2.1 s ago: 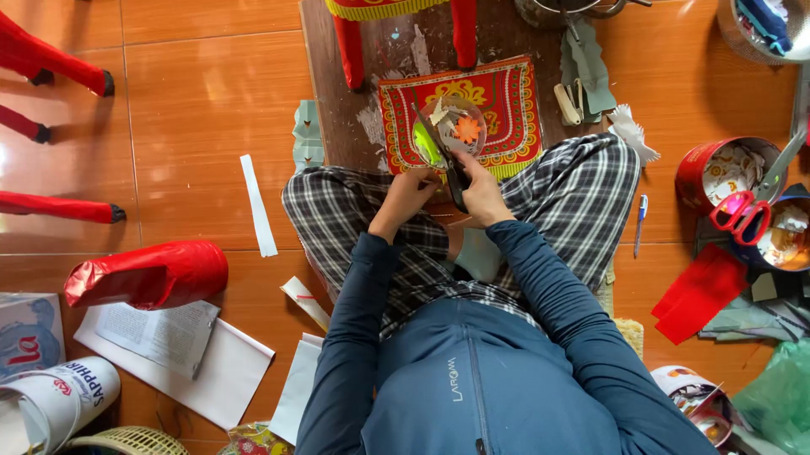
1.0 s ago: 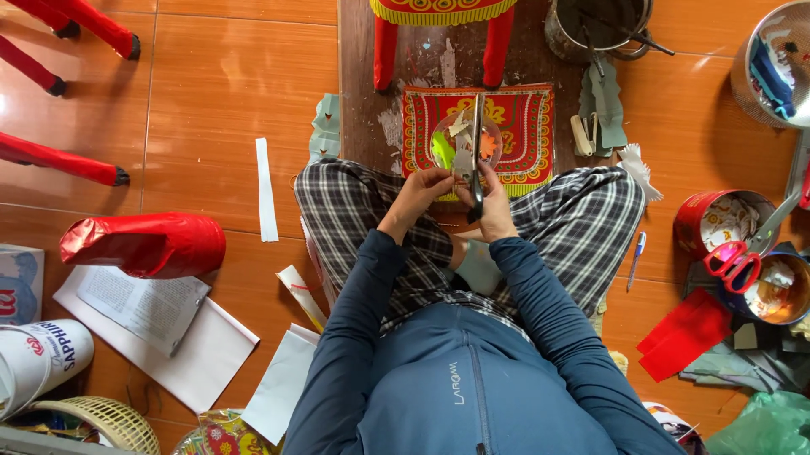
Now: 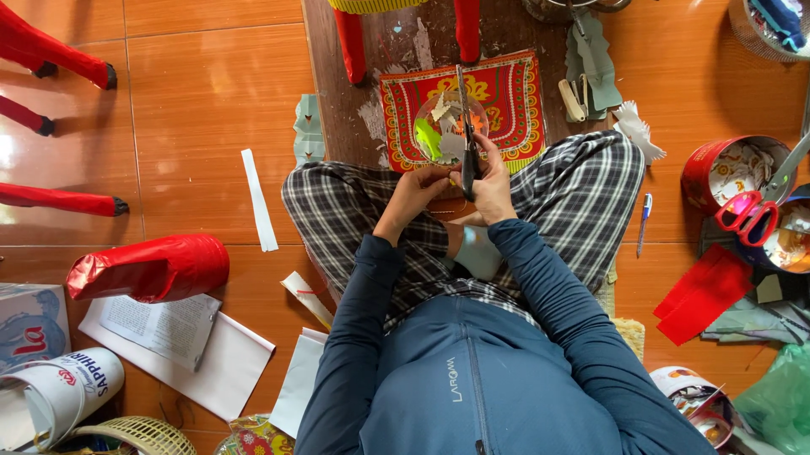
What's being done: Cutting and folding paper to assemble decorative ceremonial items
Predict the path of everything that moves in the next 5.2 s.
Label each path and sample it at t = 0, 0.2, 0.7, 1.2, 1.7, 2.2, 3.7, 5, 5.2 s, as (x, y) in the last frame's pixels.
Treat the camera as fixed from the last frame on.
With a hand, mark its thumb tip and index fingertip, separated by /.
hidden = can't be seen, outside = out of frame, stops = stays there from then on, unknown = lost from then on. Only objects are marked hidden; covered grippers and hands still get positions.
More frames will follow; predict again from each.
black-handled scissors: (467, 139) (468, 136) (469, 136) (467, 137) (464, 141) (466, 135) (432, 169) (434, 168) (438, 166)
small gold paper piece: (454, 177) (454, 174) (455, 175) (456, 175) (454, 178) (455, 178) (415, 117) (417, 104) (419, 103)
left hand: (449, 183)/(452, 175) (449, 183)/(453, 176) (449, 182)/(454, 176) (452, 182)/(455, 176) (449, 187)/(451, 181) (448, 188)/(450, 182) (412, 121)/(405, 117) (410, 107)/(413, 111) (414, 110)/(414, 113)
right hand: (450, 174)/(477, 130) (449, 172)/(477, 129) (452, 172)/(477, 130) (452, 171)/(474, 130) (448, 176)/(470, 133) (450, 169)/(473, 128) (423, 206)/(431, 163) (424, 200)/(435, 162) (430, 200)/(439, 161)

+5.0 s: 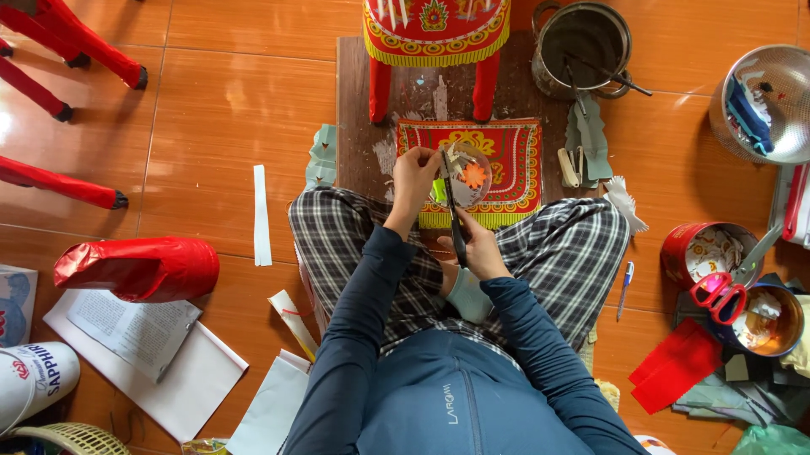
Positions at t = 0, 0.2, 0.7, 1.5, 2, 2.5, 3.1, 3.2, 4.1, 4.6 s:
black-handled scissors: (453, 211) (455, 211) (457, 205) (457, 206) (489, 193) (644, 292) (642, 350) (642, 358) stops
clear plastic tub of paper cutouts: (461, 176) (461, 176) (461, 176) (461, 176) (461, 176) (461, 176) (471, 177) (485, 181) (707, 186) (732, 182)
left hand: (438, 156)/(439, 160) (440, 159)/(440, 162) (444, 162)/(446, 165) (448, 163)/(448, 169) (447, 160)/(444, 160) (455, 168)/(467, 158) (440, 181)/(439, 162) (450, 187)/(448, 181) (504, 273)/(515, 240) (492, 233)/(484, 232)
right hand: (438, 240)/(452, 208) (443, 241)/(454, 207) (443, 234)/(456, 204) (440, 227)/(455, 205) (474, 216)/(485, 194) (618, 306)/(648, 296) (641, 283)/(644, 269) (599, 249)/(603, 231) (687, 215)/(698, 216) (639, 254)/(656, 245)

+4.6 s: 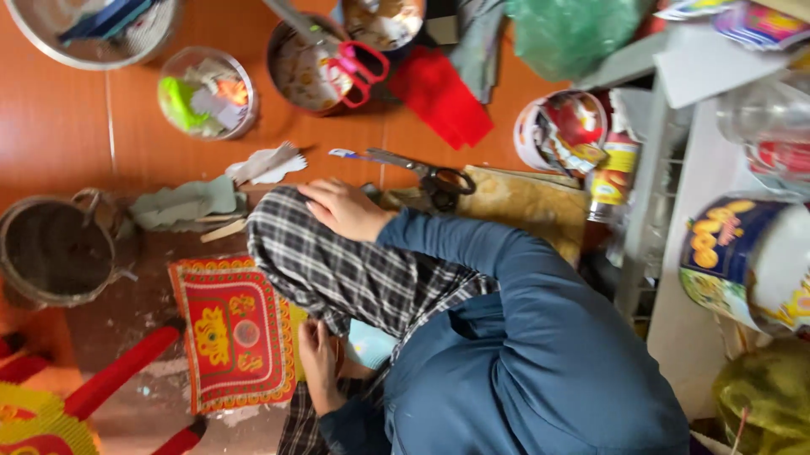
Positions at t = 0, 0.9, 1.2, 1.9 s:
left hand: (322, 323)/(323, 327) (334, 344)/(329, 360) (335, 337)/(331, 352) (340, 348)/(339, 362)
right hand: (311, 206)/(300, 187) (425, 223)/(410, 213) (414, 215)/(410, 208) (419, 219)/(405, 211)

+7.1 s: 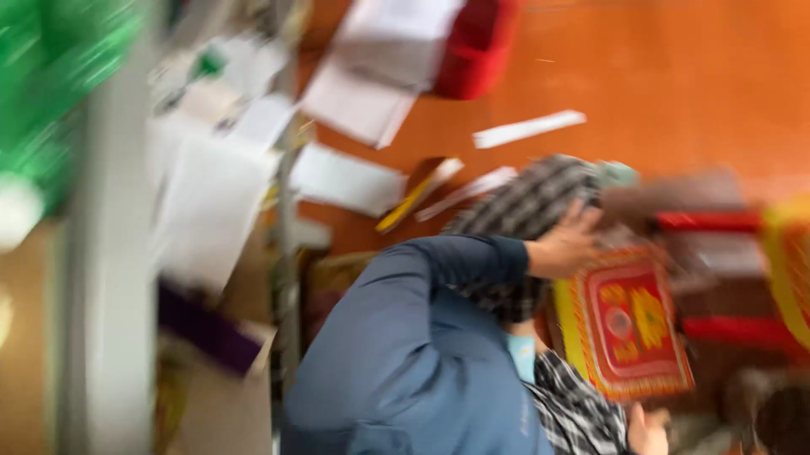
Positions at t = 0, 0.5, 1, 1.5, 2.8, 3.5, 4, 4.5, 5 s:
decorated red paper horse: (787, 265) (787, 265) outside outside outside outside outside stops
left hand: (592, 255)/(608, 242) (588, 293)/(591, 278) (566, 313)/(565, 299) (568, 314)/(567, 302) (615, 309)/(624, 281) (612, 308)/(638, 278) (612, 298)/(632, 270) (592, 290)/(616, 255) (513, 400)/(538, 425)
right hand: (636, 413)/(644, 415) (633, 426)/(629, 423) (697, 377)/(728, 391) (694, 368)/(723, 376) outside outside (690, 328)/(692, 332) (553, 370)/(562, 367) outside

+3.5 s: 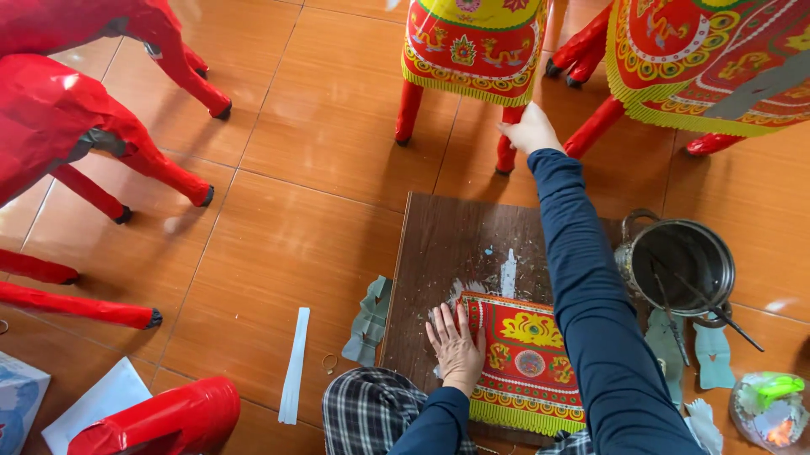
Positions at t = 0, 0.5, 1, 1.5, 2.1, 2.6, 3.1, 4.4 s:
decorated red paper horse: (475, 38) (452, 66) stops
left hand: (483, 329)/(457, 303) (473, 325)/(449, 301) (459, 343)/(429, 314) outside outside outside outside outside
right hand: (501, 126)/(507, 112) (506, 303)/(511, 302) (531, 416)/(533, 398) outside outside outside outside outside

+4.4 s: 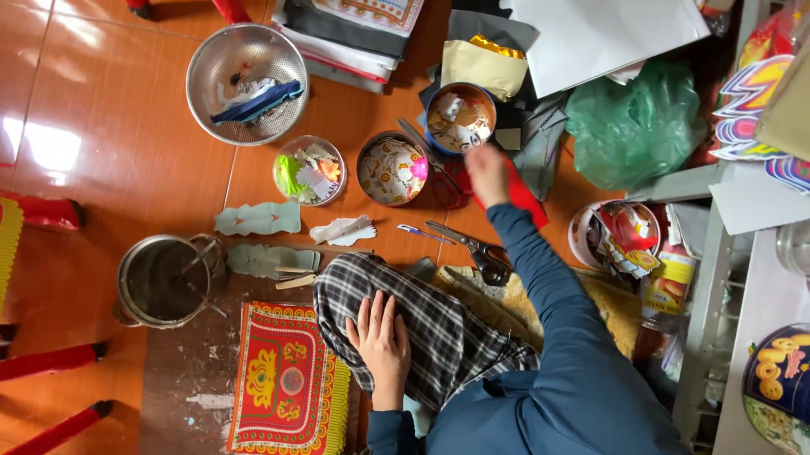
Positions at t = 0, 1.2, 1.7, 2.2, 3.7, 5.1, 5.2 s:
folded red paper sheet with white back: hidden outside (532, 152) outside (251, 447) outside outside
left hand: (398, 317)/(391, 297) (397, 326)/(389, 306) (398, 341)/(385, 320) (332, 445)/(331, 424) outside outside outside
right hand: (470, 155)/(466, 150) outside unknown

